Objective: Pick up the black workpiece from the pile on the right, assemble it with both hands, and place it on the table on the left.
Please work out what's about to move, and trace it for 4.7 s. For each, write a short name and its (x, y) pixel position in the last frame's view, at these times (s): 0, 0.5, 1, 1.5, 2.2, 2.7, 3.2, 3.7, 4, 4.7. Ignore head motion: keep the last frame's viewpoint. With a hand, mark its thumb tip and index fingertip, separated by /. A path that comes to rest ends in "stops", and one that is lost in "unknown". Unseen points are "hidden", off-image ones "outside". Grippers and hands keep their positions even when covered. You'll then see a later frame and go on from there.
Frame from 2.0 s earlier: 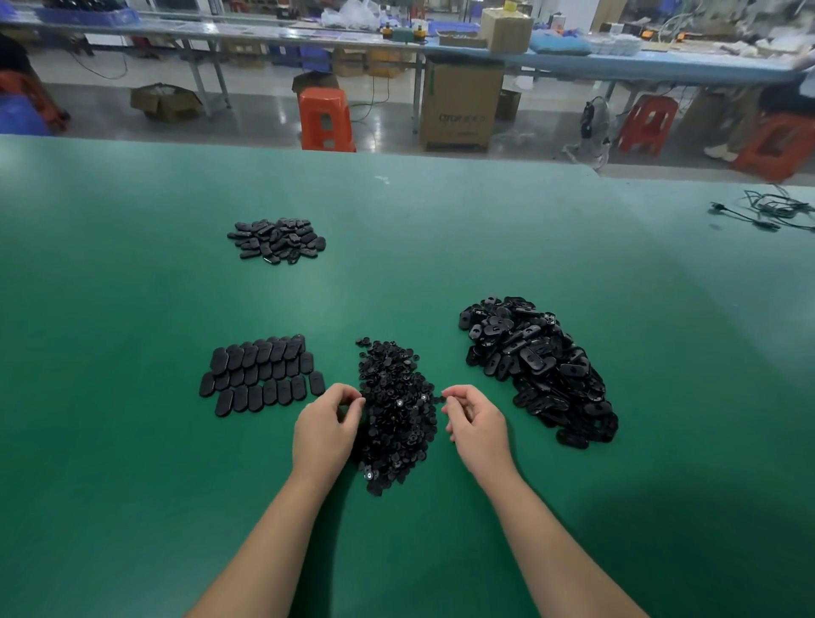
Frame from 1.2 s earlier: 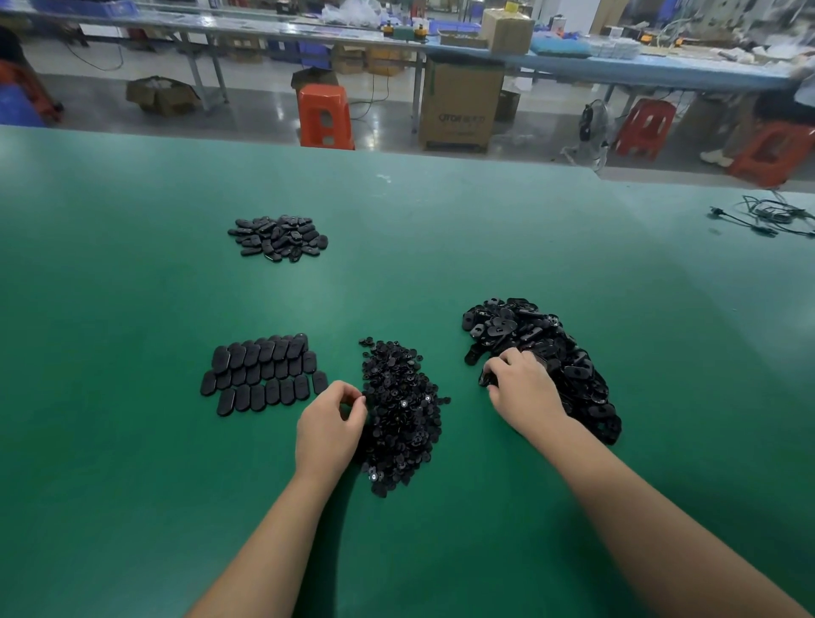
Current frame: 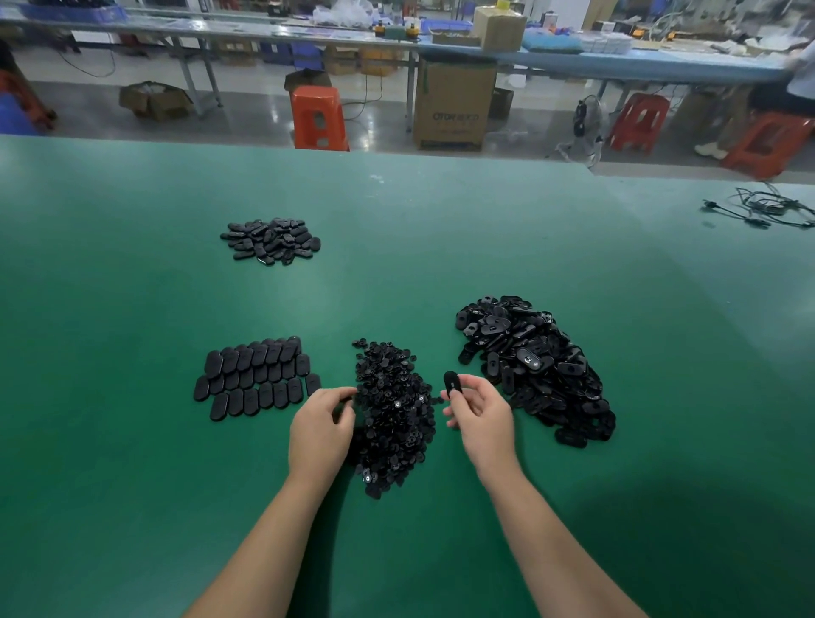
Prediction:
black oval plastic workpiece: (452, 384) (442, 395) (437, 392) (428, 401) (433, 401) (438, 400) (440, 404) (444, 402) (446, 400) (409, 383)
left hand: (347, 404)/(353, 390) (344, 390)/(349, 379) (393, 400)/(396, 399) (416, 405)/(424, 406) (424, 402)/(432, 395) (430, 402)/(434, 398) (432, 405)/(433, 405) (433, 404)/(433, 401) (433, 398)/(437, 398) (400, 391)/(402, 373)
right hand: (454, 396)/(451, 383) (448, 402)/(441, 385) (447, 405)/(439, 384) (434, 410)/(428, 392) (439, 410)/(428, 394) (442, 407)/(430, 399) (440, 409)/(429, 400) (444, 408)/(431, 398) (444, 405)/(437, 397) (449, 396)/(441, 386)

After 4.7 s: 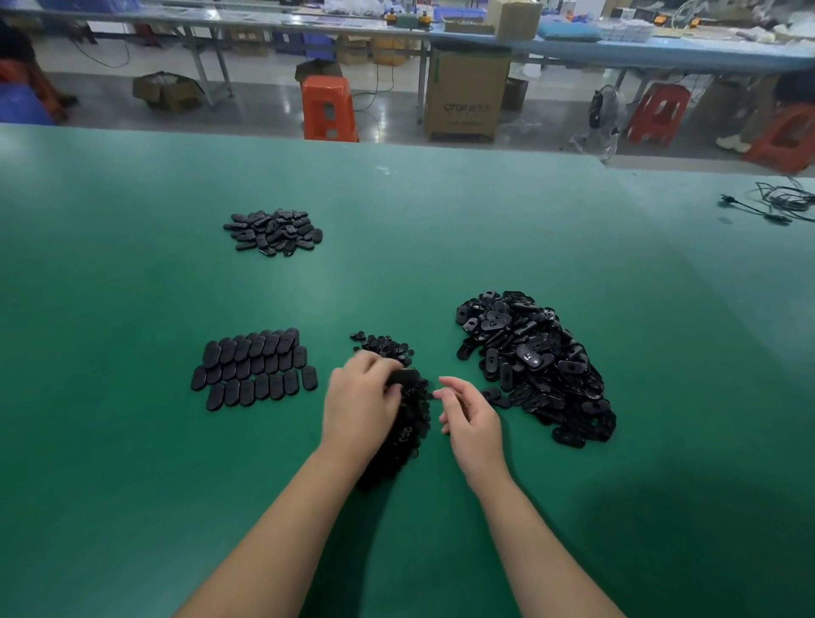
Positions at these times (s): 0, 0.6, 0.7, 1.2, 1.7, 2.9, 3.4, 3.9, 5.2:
black oval plastic workpiece: (404, 377) (288, 359) stops
black oval plastic workpiece: hidden hidden hidden hidden hidden (465, 373) (451, 389) stops
left hand: (395, 385)/(397, 368) (293, 363)/(275, 366) (300, 363)/(283, 368) (336, 395)/(345, 384) (343, 393)/(342, 399) (336, 391)/(335, 397) (335, 395)/(336, 378) (335, 396)/(335, 371) (408, 386)/(421, 386)
right hand: (444, 392)/(436, 381) (442, 396)/(431, 391) (442, 395)/(430, 391) (444, 395)/(430, 396) (447, 396)/(434, 394) (471, 378)/(473, 377) (457, 396)/(452, 385) stops

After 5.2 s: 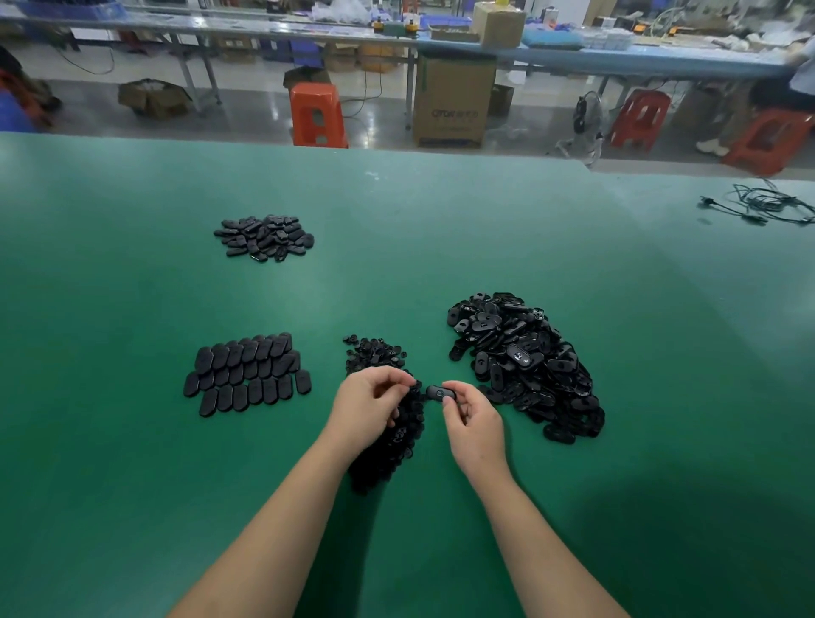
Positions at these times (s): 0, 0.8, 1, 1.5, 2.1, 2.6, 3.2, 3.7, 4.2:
left hand: (402, 387)/(414, 387) (424, 389)/(432, 389) (428, 394)/(434, 391) (430, 394)/(437, 395) (435, 395)/(435, 383) (434, 393)/(435, 393) (439, 394)/(444, 401) (438, 390)/(448, 395) (427, 395)/(426, 381)

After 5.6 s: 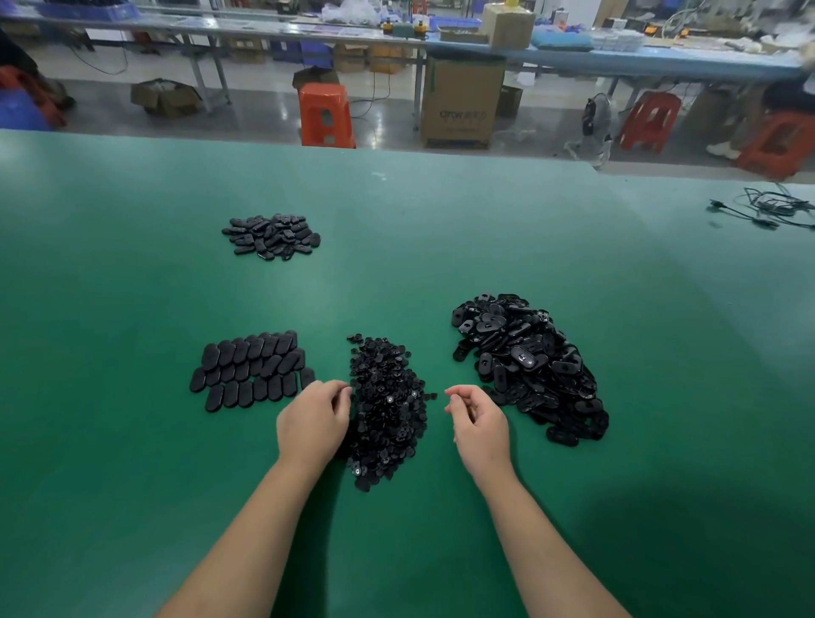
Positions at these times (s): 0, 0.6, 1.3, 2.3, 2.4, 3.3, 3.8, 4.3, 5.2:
black oval plastic workpiece: hidden hidden (474, 405) (442, 395) (444, 395) (439, 392) (443, 396) (447, 394) (456, 392)
left hand: (343, 386)/(346, 389) (342, 397)/(345, 399) (334, 397)/(339, 384) (325, 384)/(332, 380) (324, 382)/(331, 380) (424, 389)/(428, 391) (432, 391)/(437, 394) (441, 400)/(436, 400) (444, 391)/(444, 395)
right hand: (455, 400)/(444, 398) (474, 397)/(471, 385) (475, 402)/(471, 394) (442, 401)/(439, 386) (443, 402)/(440, 389) (446, 403)/(436, 389) (445, 403)/(435, 384) (448, 400)/(438, 395) (453, 397)/(446, 393)

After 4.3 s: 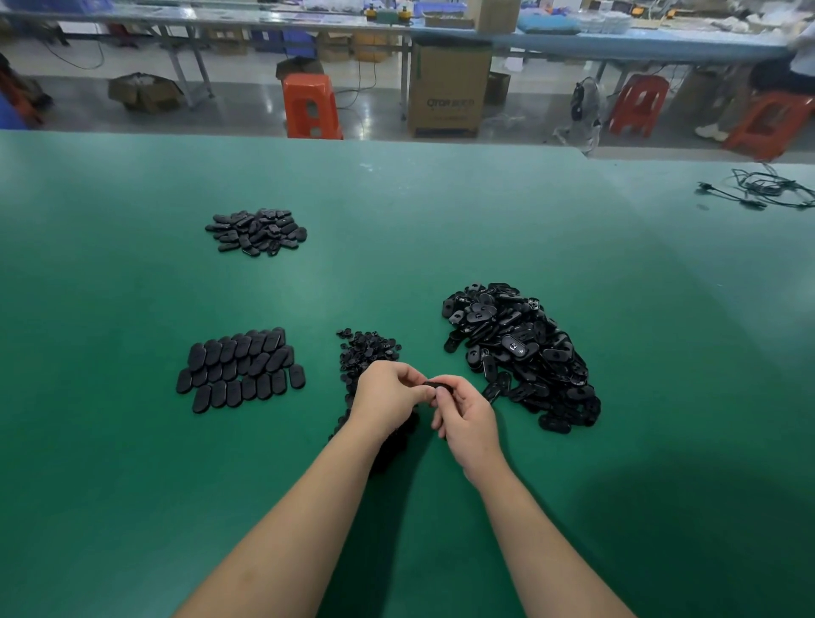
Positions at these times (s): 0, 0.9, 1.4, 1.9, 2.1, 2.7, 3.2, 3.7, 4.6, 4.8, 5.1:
black oval plastic workpiece: (437, 386) (446, 384) (441, 387) (438, 387) (439, 388) (438, 387) (283, 363) (236, 367) stops
left hand: (432, 392)/(426, 392) (434, 384)/(434, 387) (428, 389)/(433, 385) (427, 387)/(426, 390) (428, 388)/(425, 391) (427, 392)/(433, 379) (286, 370)/(276, 364) (240, 366)/(229, 360) (335, 377)/(342, 372) (334, 381)/(339, 384) (333, 381)/(334, 382)

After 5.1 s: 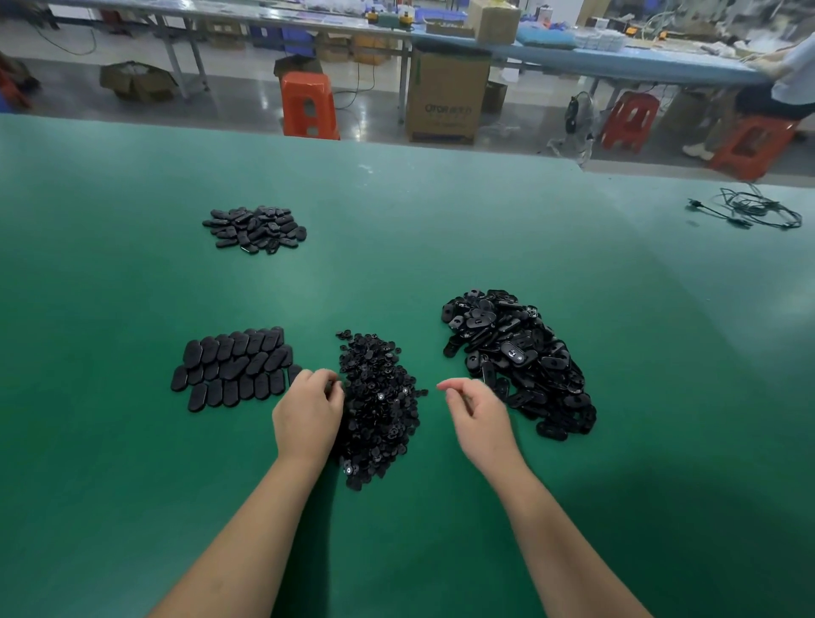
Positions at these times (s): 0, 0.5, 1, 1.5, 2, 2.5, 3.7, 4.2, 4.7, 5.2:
black oval plastic workpiece: (488, 398) (485, 399) (458, 391) (445, 392) stops
left hand: (333, 383)/(334, 384) (336, 384)/(333, 386) (332, 380)/(333, 385) (329, 378)/(334, 373) (327, 379)/(332, 369) (327, 381)/(335, 373) (427, 391)/(433, 392) stops
right hand: (452, 391)/(438, 389) (476, 402)/(481, 392) (454, 396)/(452, 385) (446, 397)/(434, 384) (448, 401)/(446, 382) (439, 399)/(444, 387) (439, 402)/(435, 390) stops

